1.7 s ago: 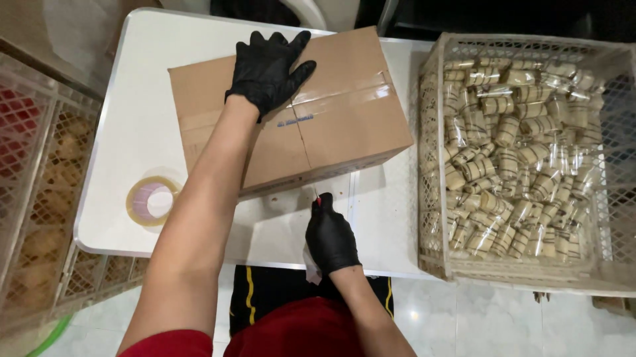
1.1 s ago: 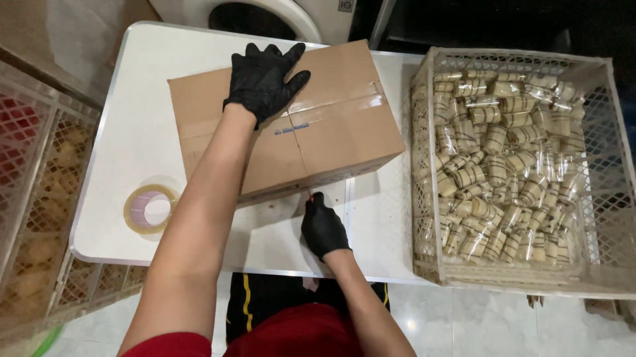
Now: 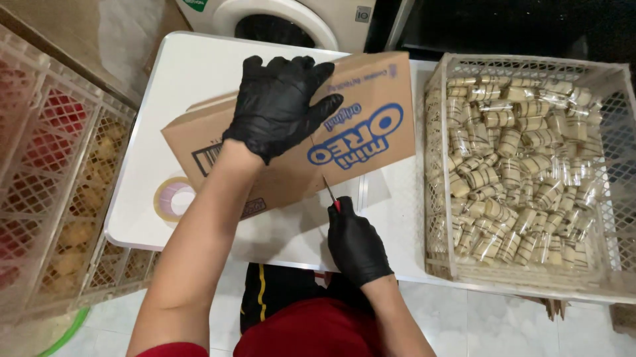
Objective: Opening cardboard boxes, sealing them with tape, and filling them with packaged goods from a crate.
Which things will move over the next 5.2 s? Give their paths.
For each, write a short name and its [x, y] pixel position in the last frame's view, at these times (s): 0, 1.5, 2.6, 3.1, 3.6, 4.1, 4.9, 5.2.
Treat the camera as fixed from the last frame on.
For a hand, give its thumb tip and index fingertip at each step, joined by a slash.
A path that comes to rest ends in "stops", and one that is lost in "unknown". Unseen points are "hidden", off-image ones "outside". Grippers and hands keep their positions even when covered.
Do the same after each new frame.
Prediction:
cardboard Oreo box half: [238, 154] [220, 132] [221, 136] [220, 132] [225, 126] [240, 131] [250, 137] [235, 112]
cardboard Oreo box half: [358, 117] [337, 95] [338, 95] [336, 94] [339, 92] [334, 90] [397, 64] [409, 98]
red utility knife: [336, 204] [300, 141] [300, 168] [295, 166] [297, 173] [305, 93] [472, 29] [433, 187]
left hand: [337, 98]/[329, 68] [312, 65]/[309, 37] [313, 65]/[309, 35] [316, 64]/[313, 31] [314, 60]/[311, 27] [276, 62]/[265, 57] [233, 47]/[249, 37] [161, 115]/[173, 90]
right hand: [332, 213]/[338, 211] [304, 171]/[308, 166] [309, 189]/[311, 192] [305, 187]/[307, 186] [305, 193]/[307, 192] [305, 126]/[322, 103] [438, 71]/[460, 12] [410, 170]/[443, 160]

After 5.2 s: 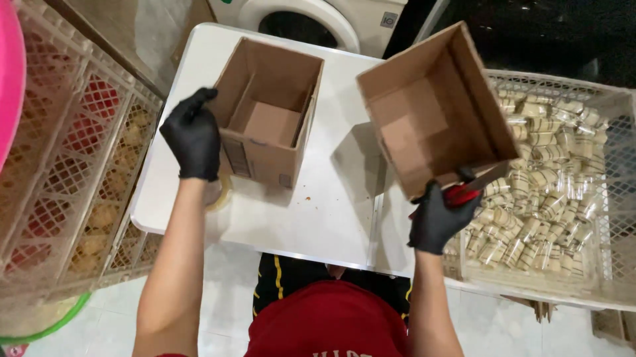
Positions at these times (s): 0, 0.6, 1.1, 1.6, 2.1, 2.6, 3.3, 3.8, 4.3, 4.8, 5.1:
cardboard Oreo box half: [266, 111] [296, 130] [298, 137] [298, 137] [298, 137] [298, 130] [274, 112] stops
cardboard Oreo box half: [437, 111] [407, 159] [412, 162] [412, 162] [412, 162] [412, 162] [411, 162] [389, 156] [389, 162] [393, 171] [388, 170]
red utility knife: [457, 197] [428, 225] [348, 210] [199, 127] [219, 159] stops
bunch of wrapped striped snack rolls: hidden hidden hidden hidden hidden hidden hidden [483, 185] [513, 186] [371, 179] [355, 188]
left hand: [205, 112]/[218, 89] [229, 145]/[239, 125] [321, 243]/[322, 222] [196, 137]/[185, 139] [224, 146]/[206, 137] [320, 190]/[330, 176] [402, 165]/[369, 128] [354, 158]/[353, 136] [353, 164]/[349, 147] [360, 188]/[350, 169] [356, 191]/[346, 173]
right hand: [433, 179]/[466, 172] [407, 209]/[428, 209] [332, 213]/[351, 187] [524, 201]/[543, 190] [503, 232]/[504, 207] [502, 199]/[505, 190] [495, 188]/[496, 167] [483, 196]/[476, 175] [490, 190]/[502, 165] [357, 185]/[366, 161] [343, 188]/[349, 170]

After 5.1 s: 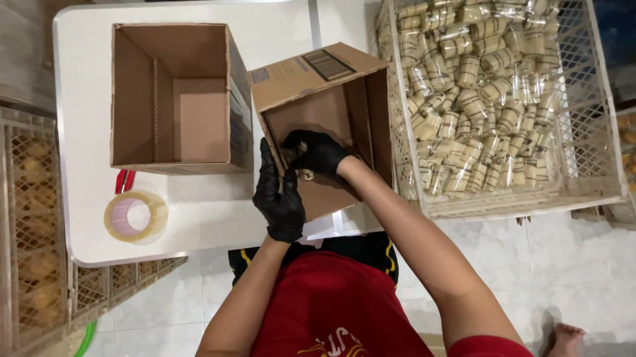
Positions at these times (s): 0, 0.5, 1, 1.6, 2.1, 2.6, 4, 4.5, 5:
cardboard Oreo box half: [323, 129] [326, 129] [326, 130] [324, 127] [324, 130] [322, 130] [336, 128] stops
bunch of wrapped striped snack rolls: hidden hidden hidden hidden hidden [437, 119] [499, 69] [343, 141] [336, 135]
left hand: [290, 165]/[271, 149] [289, 165]/[270, 150] [297, 168]/[274, 154] [296, 175]/[278, 160] [292, 170]/[275, 156] [290, 171]/[272, 158] [290, 171]/[270, 149] [292, 169]/[283, 159] [298, 173]/[287, 161]
right hand: [283, 162]/[288, 138] [298, 156]/[299, 126] [298, 157]/[302, 133] [305, 155]/[312, 143] [418, 124]/[425, 116] [431, 136]/[436, 106] [501, 61]/[495, 49] [334, 164]/[353, 148] [321, 145]/[335, 126]

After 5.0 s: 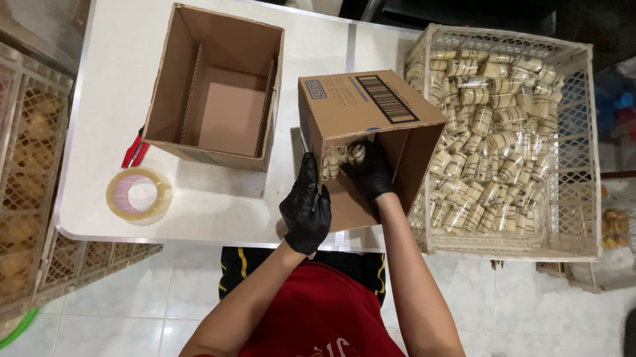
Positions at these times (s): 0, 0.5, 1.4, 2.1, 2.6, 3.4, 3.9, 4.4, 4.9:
left hand: [327, 183]/[321, 169] [327, 185]/[323, 171] [329, 186]/[326, 175] [331, 186]/[328, 174] [328, 181]/[325, 166] [321, 189]/[315, 165] [322, 183]/[320, 166] [326, 179]/[322, 161] [319, 164]/[319, 150]
right hand: [340, 160]/[356, 145] [350, 159]/[361, 147] [365, 169]/[367, 150] [345, 175]/[348, 160] [462, 162]/[473, 167] [482, 185]/[492, 162] [367, 163]/[370, 156] [354, 167]/[357, 139] [344, 161]/[349, 132]

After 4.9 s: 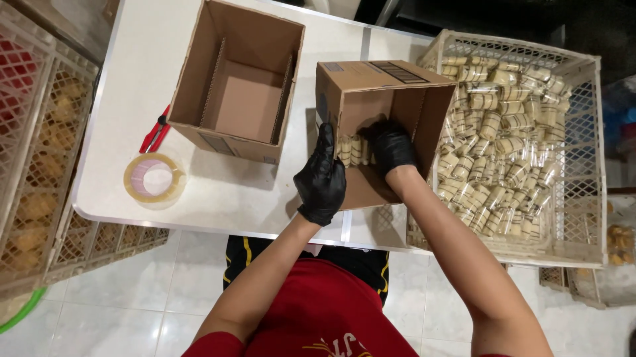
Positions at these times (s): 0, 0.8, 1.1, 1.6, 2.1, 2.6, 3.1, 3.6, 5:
bunch of wrapped striped snack rolls: hidden hidden hidden hidden [442, 200] [452, 199] [356, 123] [332, 118] [356, 122]
right hand: [355, 157]/[361, 130] [314, 155]/[319, 128] [348, 163]/[350, 144] [428, 215]/[440, 205] [422, 206]/[435, 197] [430, 206]/[438, 184] [336, 136]/[343, 109] [330, 130]/[342, 107] [432, 160]/[442, 147]

